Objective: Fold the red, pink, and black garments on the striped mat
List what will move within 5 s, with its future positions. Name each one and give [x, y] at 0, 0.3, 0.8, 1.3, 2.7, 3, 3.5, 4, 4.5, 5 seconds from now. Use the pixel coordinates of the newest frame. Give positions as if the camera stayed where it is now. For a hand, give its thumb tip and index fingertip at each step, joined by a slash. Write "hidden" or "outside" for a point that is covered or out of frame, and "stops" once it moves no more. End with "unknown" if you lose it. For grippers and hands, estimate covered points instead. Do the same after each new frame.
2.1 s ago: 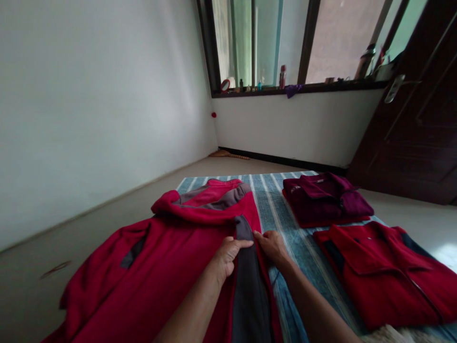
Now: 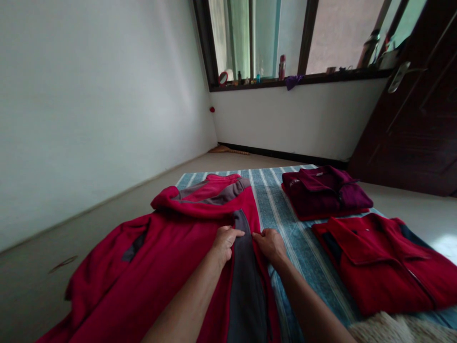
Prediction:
pink-red fleece jacket with gray panels: [187, 262] [187, 265] [184, 275] [184, 289] [184, 270] [186, 265] [185, 254] [189, 254] stops
left hand: [246, 234]/[240, 231] [246, 233]/[244, 235] [253, 254]/[248, 252] [251, 294]/[248, 281] unknown
right hand: [255, 233]/[259, 242] [255, 234]/[259, 240] [255, 236]/[260, 239] [256, 236]/[262, 237] [216, 299]/[228, 262] [218, 296]/[224, 266] [214, 297]/[222, 263] [214, 294]/[221, 260] [215, 290]/[222, 258] [216, 288]/[222, 257]

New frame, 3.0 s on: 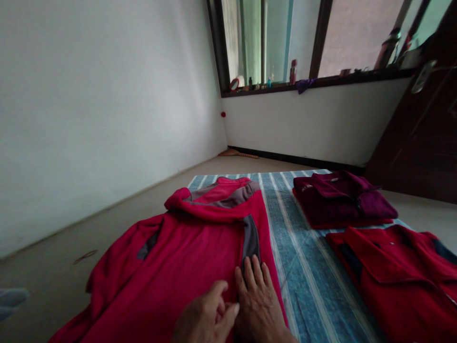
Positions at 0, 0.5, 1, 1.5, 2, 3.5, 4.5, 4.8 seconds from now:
pink-red fleece jacket with gray panels: [196, 266] [195, 255] stops
left hand: [233, 309]/[233, 295] [271, 244]/[267, 229] stops
right hand: [226, 301]/[233, 270] [222, 302]/[231, 267] [223, 298]/[230, 264] [223, 295]/[231, 262] [225, 293]/[231, 261] stops

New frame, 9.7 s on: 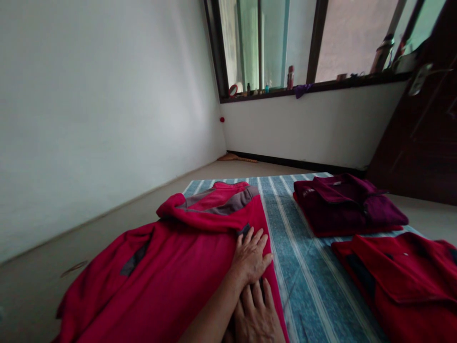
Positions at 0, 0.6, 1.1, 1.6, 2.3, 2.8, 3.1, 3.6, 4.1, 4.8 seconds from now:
pink-red fleece jacket with gray panels: [187, 271] [187, 271] [187, 271] [187, 271] [187, 271] [189, 283] [188, 282] [187, 281] [189, 283] [172, 282]
right hand: [215, 318]/[227, 282] [219, 322]/[229, 285] [219, 322]/[229, 287] [223, 321]/[228, 286] [223, 327]/[233, 291] [229, 333]/[230, 294] [218, 333]/[233, 293] [219, 331]/[231, 293] [215, 336]/[230, 295] [226, 320]/[230, 288]

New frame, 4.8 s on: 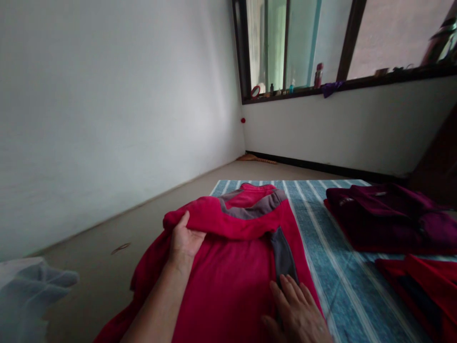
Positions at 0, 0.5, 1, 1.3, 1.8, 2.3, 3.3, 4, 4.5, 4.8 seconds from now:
pink-red fleece jacket with gray panels: [224, 270] [221, 258] [225, 244] [226, 241] [228, 240] [232, 236] stops
left hand: [189, 212]/[197, 205] [186, 220]/[194, 211] [246, 262]/[244, 268] [263, 210]/[267, 208] [262, 209]/[265, 208] [262, 202]/[256, 203] unknown
right hand: [265, 312]/[268, 283] [271, 232]/[265, 235] [272, 230]/[267, 232] stops

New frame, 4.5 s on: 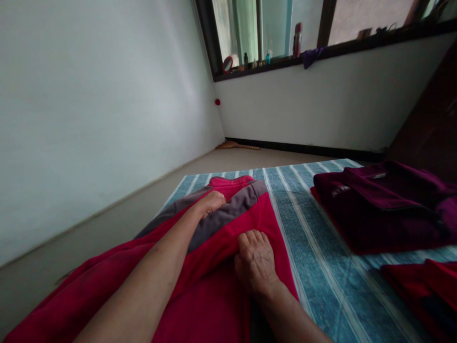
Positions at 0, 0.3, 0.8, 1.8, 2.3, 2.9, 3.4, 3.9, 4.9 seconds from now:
left hand: [230, 206]/[226, 211] [231, 206]/[224, 209] [220, 217]/[218, 217] [220, 220]/[218, 221] [216, 226]/[217, 227] [226, 204]/[220, 210] [238, 204]/[230, 206] [238, 202]/[236, 202] [238, 196]/[236, 196]

